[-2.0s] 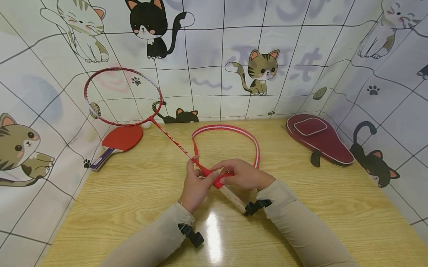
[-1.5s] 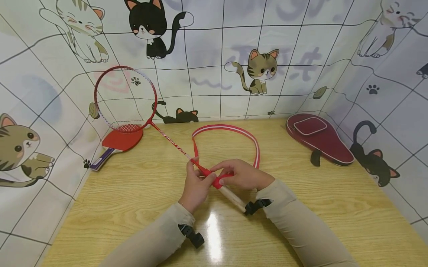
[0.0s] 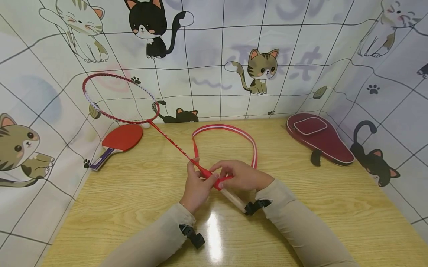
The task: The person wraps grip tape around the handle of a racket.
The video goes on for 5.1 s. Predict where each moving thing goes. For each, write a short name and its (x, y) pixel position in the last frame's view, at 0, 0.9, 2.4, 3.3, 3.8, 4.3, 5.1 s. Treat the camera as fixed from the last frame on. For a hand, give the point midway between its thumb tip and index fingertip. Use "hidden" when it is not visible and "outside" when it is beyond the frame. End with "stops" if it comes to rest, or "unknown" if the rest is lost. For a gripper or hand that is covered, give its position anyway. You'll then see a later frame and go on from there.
red grip tape: (238, 131) (236, 131) (232, 132) stops

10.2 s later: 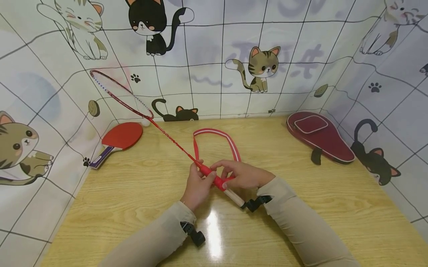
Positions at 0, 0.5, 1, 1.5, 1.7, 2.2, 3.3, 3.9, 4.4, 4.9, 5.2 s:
red badminton racket: (163, 131) (161, 132) (158, 135) (160, 133) (160, 132) (159, 134) (160, 132) (158, 133) (160, 131) (157, 134) (154, 136)
red grip tape: (225, 135) (224, 135) (224, 135) (224, 137) (223, 137) (222, 138) (219, 140) stops

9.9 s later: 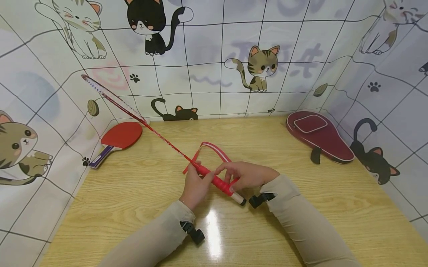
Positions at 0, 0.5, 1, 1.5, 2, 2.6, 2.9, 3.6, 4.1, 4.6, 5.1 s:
red grip tape: (215, 148) (215, 149) (215, 150) (215, 151) (216, 154) (216, 155) (217, 155) (217, 157) (219, 162) (221, 179) (222, 180)

